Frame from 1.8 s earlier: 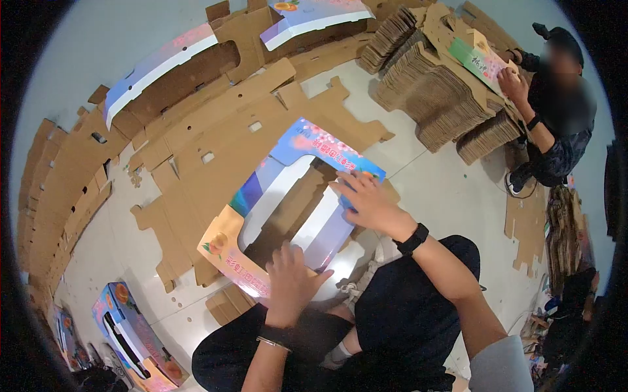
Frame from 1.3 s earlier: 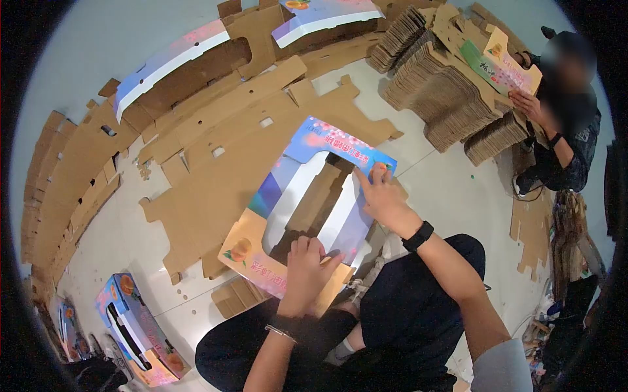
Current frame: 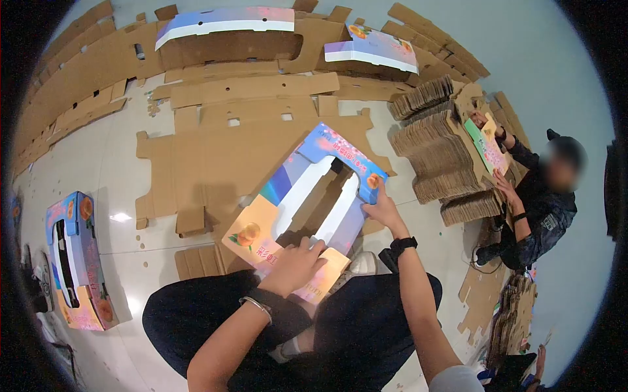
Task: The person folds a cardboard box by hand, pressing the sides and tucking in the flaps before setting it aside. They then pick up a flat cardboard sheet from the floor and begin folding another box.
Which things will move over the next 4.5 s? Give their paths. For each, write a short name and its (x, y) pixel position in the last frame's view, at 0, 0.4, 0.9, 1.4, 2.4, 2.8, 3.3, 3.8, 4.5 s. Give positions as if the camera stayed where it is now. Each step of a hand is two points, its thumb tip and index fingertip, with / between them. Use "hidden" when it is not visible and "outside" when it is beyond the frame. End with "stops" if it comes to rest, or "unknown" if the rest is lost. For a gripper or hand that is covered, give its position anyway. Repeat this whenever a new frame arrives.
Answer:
colorful peach-print cardboard box: (309, 209) (307, 207) (306, 205) (308, 204) (309, 206) (308, 207) (307, 201) (251, 154) (255, 192)
left hand: (324, 262)/(321, 248) (324, 258)/(323, 244) (326, 258)/(324, 241) (324, 261)/(322, 245) (328, 262)/(317, 246) (327, 260)/(317, 245) (329, 258)/(321, 242) (306, 208)/(285, 193) (306, 213)/(277, 187)
right hand: (364, 207)/(379, 177) (364, 200)/(372, 177) (364, 196)/(370, 182) (370, 196)/(370, 179) (369, 195)/(372, 190) (361, 202)/(363, 196) (348, 211)/(349, 210) (358, 194)/(337, 194) (323, 243)/(347, 193)

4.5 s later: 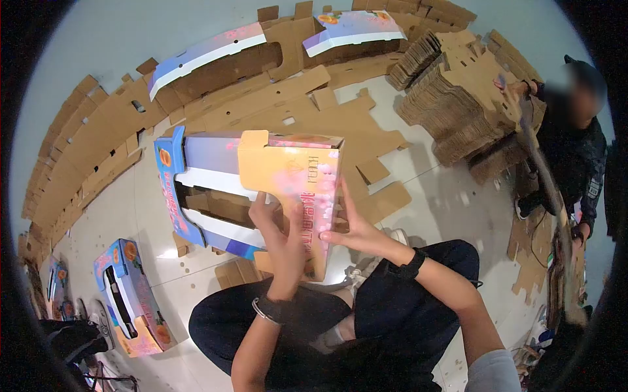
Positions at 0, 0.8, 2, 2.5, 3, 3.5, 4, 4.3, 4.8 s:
colorful peach-print cardboard box: (250, 201) (288, 203) (293, 195) (301, 196) stops
left hand: (297, 208)/(268, 191) (304, 245)/(293, 217) (285, 233)/(274, 220) (297, 223)/(285, 217) (301, 227)/(291, 222) stops
right hand: (324, 232)/(343, 179) (353, 201)/(352, 177) (332, 254)/(322, 236) (317, 266)/(306, 252) (307, 261)/(312, 255) (302, 268)/(316, 265) (386, 176)/(391, 169) (390, 179)/(393, 169) (354, 198)/(352, 182)

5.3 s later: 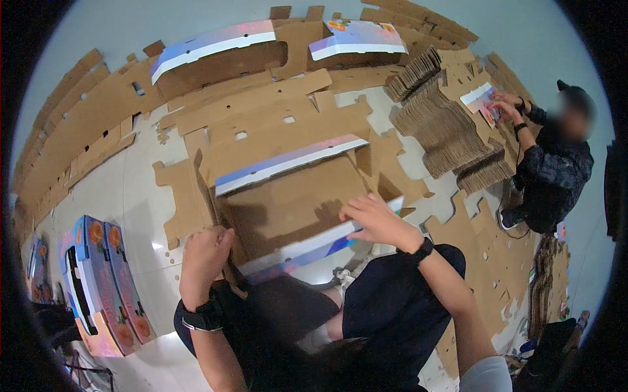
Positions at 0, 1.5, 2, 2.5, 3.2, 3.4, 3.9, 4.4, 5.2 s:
colorful peach-print cardboard box: (292, 208) (294, 206) (287, 157) (274, 113) (274, 170) stops
left hand: (235, 233)/(229, 241) (164, 219)/(186, 232) (146, 229)/(160, 225) (175, 263)/(151, 257) (303, 272)/(299, 253) (310, 272)/(306, 255) (338, 272)/(332, 257) (330, 273)/(321, 260) (338, 294)/(331, 285)
right hand: (352, 238)/(348, 219) (391, 269)/(374, 259) (458, 132)/(433, 100) (346, 180)/(302, 164) (311, 255)/(290, 228) (307, 251)/(283, 227) (286, 251)/(272, 221) (275, 243)/(270, 222) (323, 228)/(326, 224)

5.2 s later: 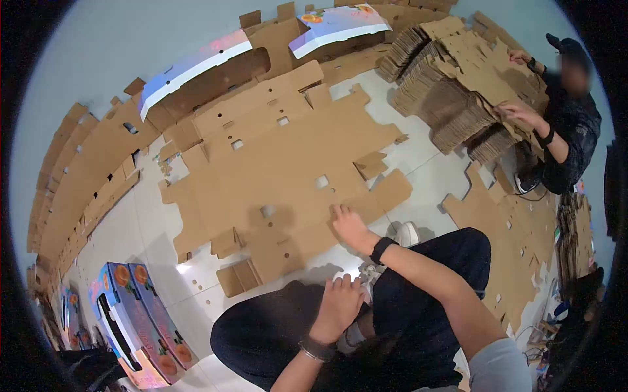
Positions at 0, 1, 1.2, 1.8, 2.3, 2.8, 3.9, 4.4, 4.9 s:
colorful peach-print cardboard box: (123, 325) (123, 325) (123, 325) (123, 325) (123, 325) (122, 318) (333, 265) (402, 292) (397, 295)
left hand: (363, 293)/(355, 284) (359, 296)/(354, 280) (358, 296)/(353, 281) (365, 339)/(366, 321) outside (144, 342)/(126, 339) (377, 387)/(315, 383) (448, 348)/(434, 323) (364, 345)/(365, 333)
right hand: (340, 226)/(341, 221) (381, 193)/(372, 183) (380, 195)/(373, 185) (317, 337)/(311, 313) (347, 363)/(337, 334) (348, 353)/(342, 326) (427, 378)/(442, 306) (460, 298)/(466, 273) (458, 312)/(453, 319)

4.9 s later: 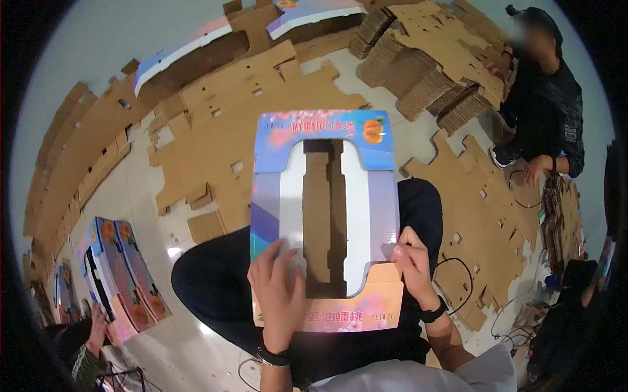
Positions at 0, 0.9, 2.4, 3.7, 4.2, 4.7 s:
colorful peach-print cardboard box: (326, 220) (326, 243) (320, 242) (317, 240) (330, 243) (335, 234)
left hand: (293, 271)/(292, 254) (280, 313)/(269, 309) (280, 312)/(275, 327) (280, 310)/(280, 311) (279, 318)/(295, 287) (249, 313)/(238, 308)
right hand: (396, 249)/(396, 260) (402, 260)/(409, 276) (363, 162)/(365, 145) (209, 220)/(204, 215) (350, 243)/(356, 236) (456, 209)/(458, 202)

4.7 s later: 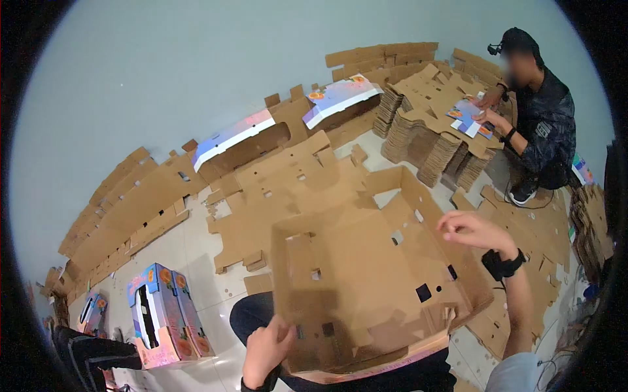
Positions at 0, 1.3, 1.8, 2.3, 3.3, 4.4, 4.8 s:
colorful peach-print cardboard box: (363, 274) (359, 261) (367, 261) (357, 269) (280, 218) (288, 212) (288, 214)
left hand: (296, 332)/(287, 330) (280, 347)/(289, 337) (268, 321)/(269, 297) (253, 323)/(260, 319) (255, 337)/(232, 322) (252, 331)/(232, 320) (240, 327)/(229, 317)
right hand: (447, 242)/(449, 237) (469, 256)/(462, 259) (467, 260)/(461, 263) (468, 256)/(459, 258) (311, 259)/(309, 256) (342, 250)/(336, 261) (345, 241)/(340, 257)

